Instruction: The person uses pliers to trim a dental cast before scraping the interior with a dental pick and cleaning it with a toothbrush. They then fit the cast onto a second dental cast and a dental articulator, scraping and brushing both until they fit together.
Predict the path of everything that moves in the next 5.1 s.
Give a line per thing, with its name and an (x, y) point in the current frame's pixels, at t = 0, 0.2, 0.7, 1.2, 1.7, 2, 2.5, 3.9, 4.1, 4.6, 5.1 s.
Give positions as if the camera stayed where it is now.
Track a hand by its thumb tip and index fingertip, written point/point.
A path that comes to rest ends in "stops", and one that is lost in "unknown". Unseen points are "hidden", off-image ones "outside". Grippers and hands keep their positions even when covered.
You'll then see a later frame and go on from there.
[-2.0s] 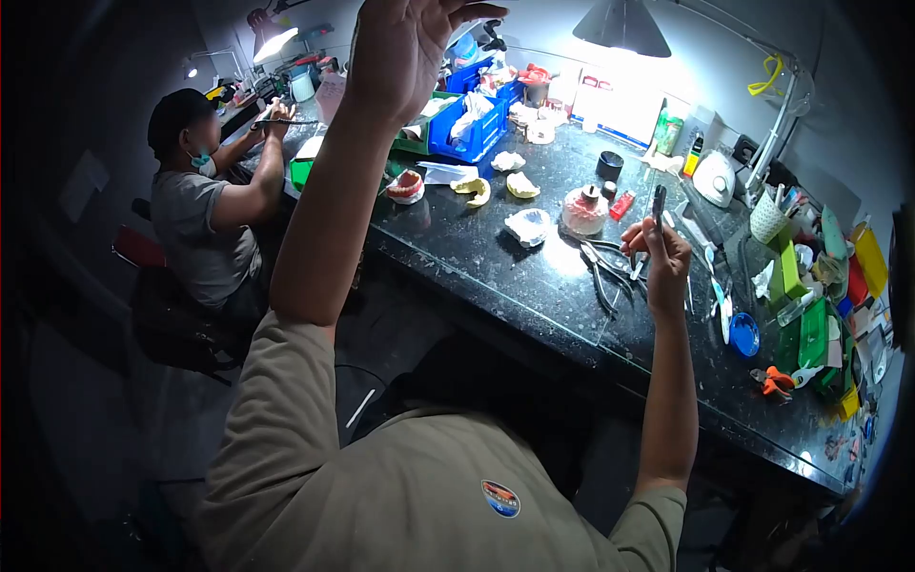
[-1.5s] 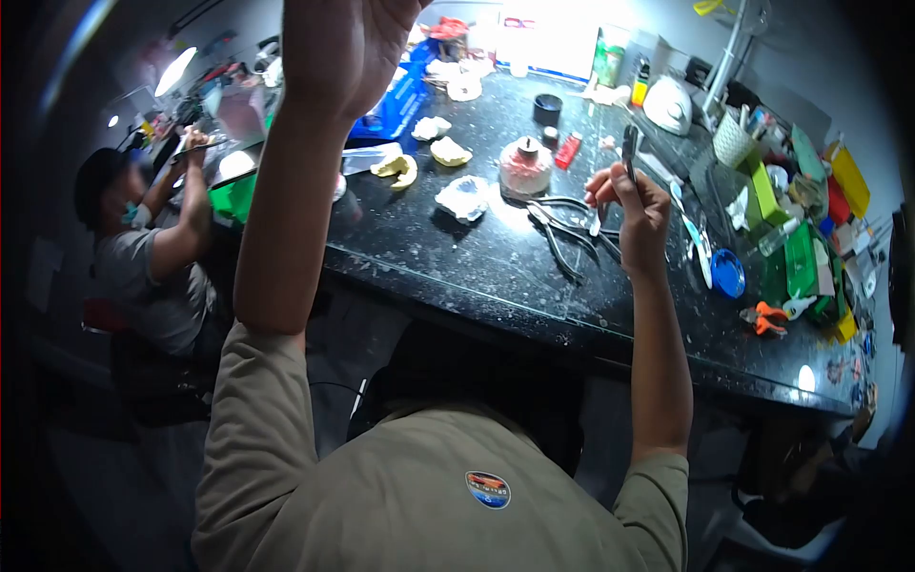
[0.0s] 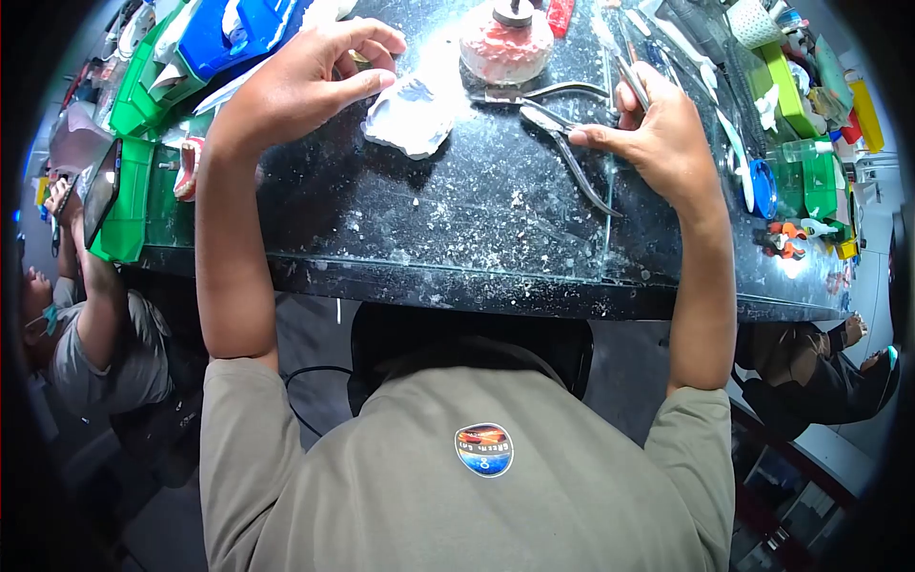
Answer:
white plaster dental cast: (409, 117) (412, 115) (417, 59) (435, 30) outside outside outside (484, 22) (478, 18) (468, 3) (491, 25)
flat metal plaster knife: (629, 71) (634, 60) (574, 12) (571, 78) (563, 89) (671, 66) (604, 52) (546, 72) (566, 78) (558, 74) (551, 78)
left hand: (391, 80)/(399, 51) (401, 105)/(414, 59) (409, 56)/(411, 18) (414, 15)/(470, 20) outside outside outside (537, 117)/outside (521, 96)/outside (454, 27)/outside (516, 88)/outside
right hand: (574, 137)/(633, 115) (580, 117)/(640, 111) (509, 60)/(575, 48) (545, 85)/(550, 88) (551, 129)/(582, 110) (643, 45)/(654, 72) (620, 98)/(591, 54) (575, 130)/(561, 110) (592, 133)/(571, 121) (604, 129)/(565, 86) (594, 132)/(580, 117)

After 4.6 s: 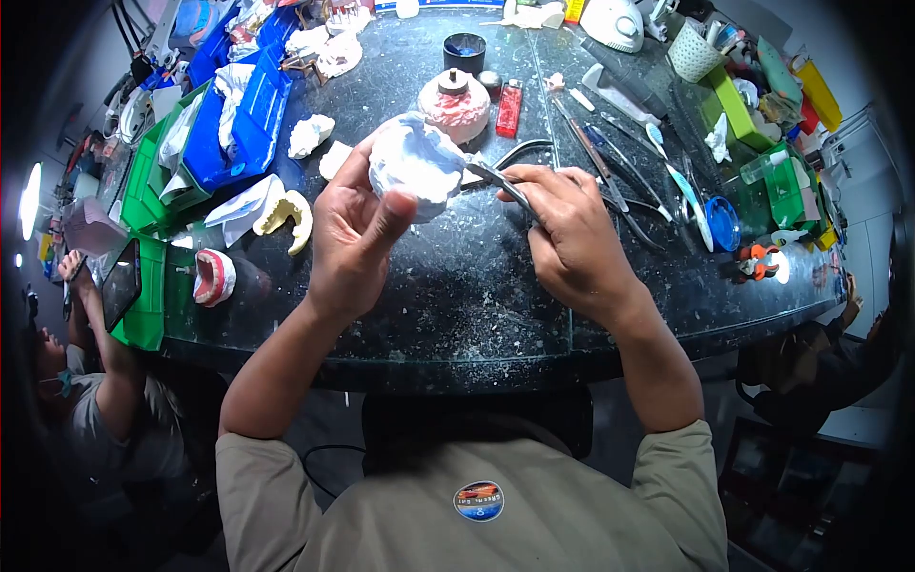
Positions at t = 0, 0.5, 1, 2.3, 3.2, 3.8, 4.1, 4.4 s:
white plaster dental cast: (416, 164) (435, 179) (432, 178) (448, 188) (444, 185) (456, 195) (440, 189) (442, 193)
flat metal plaster knife: (505, 187) (500, 192) (497, 202) (497, 190) (509, 178) (524, 177) (524, 171) (519, 182)
left hand: (406, 198)/(406, 128) (460, 233)/(422, 129) (450, 216)/(439, 138) (476, 240)/(437, 140) (397, 168)/(455, 159) (434, 207)/(469, 161) (406, 188)/(453, 154) (400, 182)/(461, 171)
right hand: (549, 228)/(512, 197) (541, 232)/(527, 222) (531, 234)/(524, 231) (531, 226)/(525, 216) (548, 214)/(520, 192) (551, 219)/(540, 220) (561, 203)/(537, 185) (552, 210)/(525, 180)

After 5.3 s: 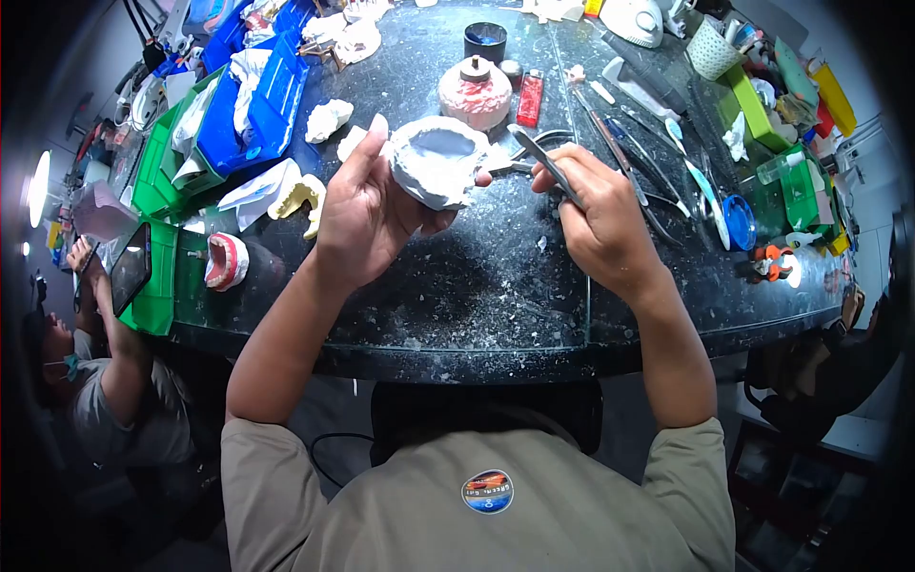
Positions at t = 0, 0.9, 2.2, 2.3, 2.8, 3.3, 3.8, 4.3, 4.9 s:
white plaster dental cast: (437, 162) (463, 191) (460, 186) (459, 185) (455, 179) (417, 160) (427, 173) (475, 179) (469, 166)
flat metal plaster knife: (546, 163) (572, 159) (584, 150) (593, 145) (606, 137) (651, 214) (651, 214) (651, 214) hidden
thin metal dental pick: hidden hidden hidden hidden hidden hidden (646, 154) (727, 189) (590, 212)
left hand: (375, 123)/(462, 132) (389, 136)/(485, 168) (412, 150)/(479, 167) (412, 151)/(478, 168) (406, 146)/(465, 152) (368, 123)/(439, 127) (385, 142)/(460, 153) (411, 155)/(483, 160) (409, 153)/(473, 156)
right hand: (571, 199)/(550, 186) (552, 184)/(543, 168) (551, 168)/(560, 164) (561, 161)/(570, 160) (616, 135)/(622, 150) (688, 166)/(688, 172) (662, 167)/(663, 162) (746, 118)/(713, 26) (536, 219)/(531, 190)

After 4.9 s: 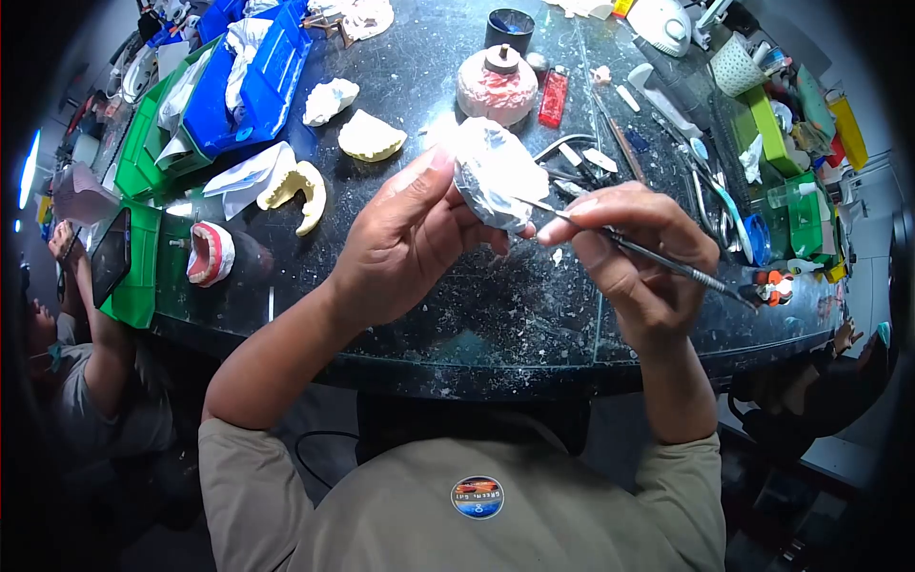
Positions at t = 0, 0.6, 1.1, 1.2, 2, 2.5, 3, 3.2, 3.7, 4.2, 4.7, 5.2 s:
white plaster dental cast: (497, 173) (491, 169) (491, 170) (491, 169) (477, 156) (484, 157) (484, 159) (485, 161) (485, 158) (461, 171) (460, 197) (473, 228)
thin metal dental pick: (636, 249) (628, 252) (629, 247) (628, 245) (636, 236) (621, 251) (617, 248) (621, 243) (646, 233) (653, 222) (549, 329) (551, 302)
left hand: (428, 152)/(501, 162) (430, 147)/(500, 139) (426, 143)/(486, 126) (424, 143)/(483, 127) (433, 146)/(479, 122) (419, 137)/(490, 125) (437, 147)/(494, 132) (448, 157)/(491, 133) (442, 146)/(488, 124) (396, 101)/(477, 114) (421, 143)/(490, 161) (432, 139)/(501, 160)
right hand: (574, 247)/(575, 216) (571, 245)/(568, 218) (570, 240)/(564, 217) (571, 236)/(561, 217) (600, 228)/(581, 201) (554, 244)/(561, 211) (554, 236)/(558, 210) (561, 233)/(561, 211) (631, 237)/(624, 213) (685, 248)/(660, 194) (534, 240)/(478, 202) (489, 285)/(514, 170)

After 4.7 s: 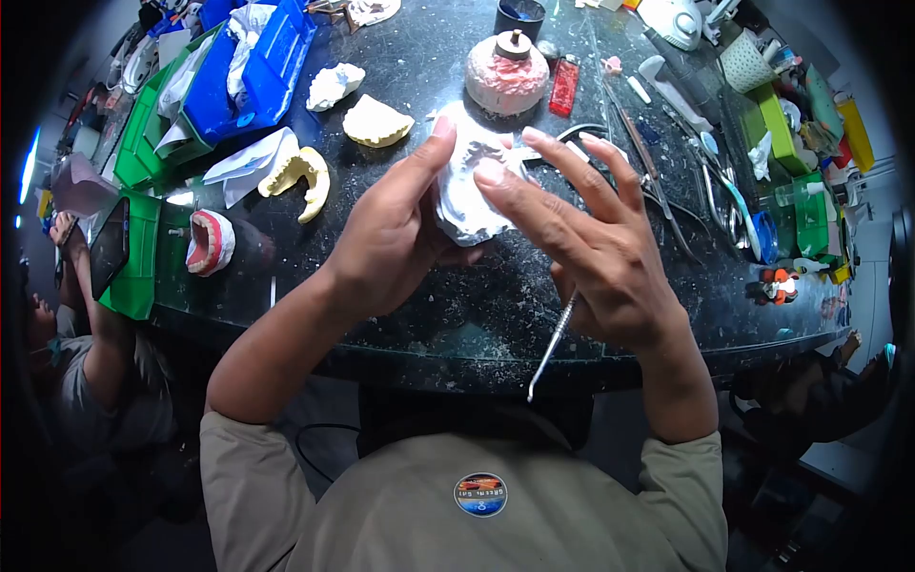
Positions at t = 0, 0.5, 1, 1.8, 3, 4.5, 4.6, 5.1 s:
white plaster dental cast: (473, 183) (486, 216) (505, 243) (536, 282) (536, 282) (570, 219) (566, 216) (540, 232)
thin metal dental pick: (563, 322) (566, 294) (537, 291) (641, 244) (660, 281) (611, 268) (603, 265) (579, 297)
pink denture with teeth: (206, 242) (206, 242) (206, 242) (215, 259) (569, 202) (631, 175) stops
white cast on metal articulator: (224, 249) (224, 249) (224, 249) (229, 283) (506, 209) (475, 184) stops
left hand: (432, 126)/(503, 147) (444, 122)/(513, 147) (370, 150)/(387, 55) (231, 296)/(209, 257) (536, 261)/(538, 162) (463, 214)/(462, 146) (464, 221)/(460, 142) (443, 140)/(479, 100)
right hand: (549, 230)/(491, 188) (501, 276)/(529, 156) (511, 292)/(519, 189) (577, 239)/(588, 166) (605, 185)/(606, 160) (584, 282)/(590, 176) (575, 273)/(587, 170) (545, 295)/(559, 167)

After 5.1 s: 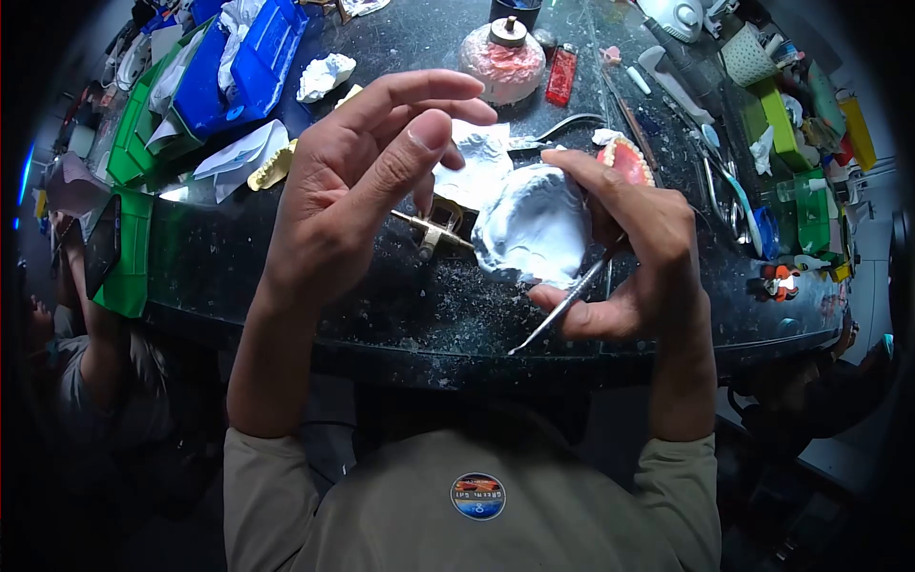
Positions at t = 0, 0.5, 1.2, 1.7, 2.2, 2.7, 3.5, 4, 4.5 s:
white plaster dental cast: (533, 225) (542, 230) (490, 136) (449, 155) (440, 168) (460, 197) (457, 199) (446, 188) (454, 167)
thin metal dental pick: (575, 293) (581, 299) (777, 289) (681, 239) (645, 274) (648, 267) (647, 265) (647, 265) (698, 321)
left hand: (428, 126)/(469, 86) (504, 185)/(552, 181) (513, 210)/(494, 111) (530, 230)/(443, 79) (493, 201)/(403, 68) (504, 214)/(448, 107) (502, 219)/(430, 111) (499, 216)/(409, 88) (515, 223)/(428, 79)
right hand: (539, 291)/(554, 156) (537, 298)/(561, 153) (784, 213)/(715, 94) (631, 224)/(626, 190) (557, 239)/(574, 210) (559, 232)/(567, 209) (573, 227)/(572, 206) (573, 232)/(574, 209) (663, 233)/(601, 176)

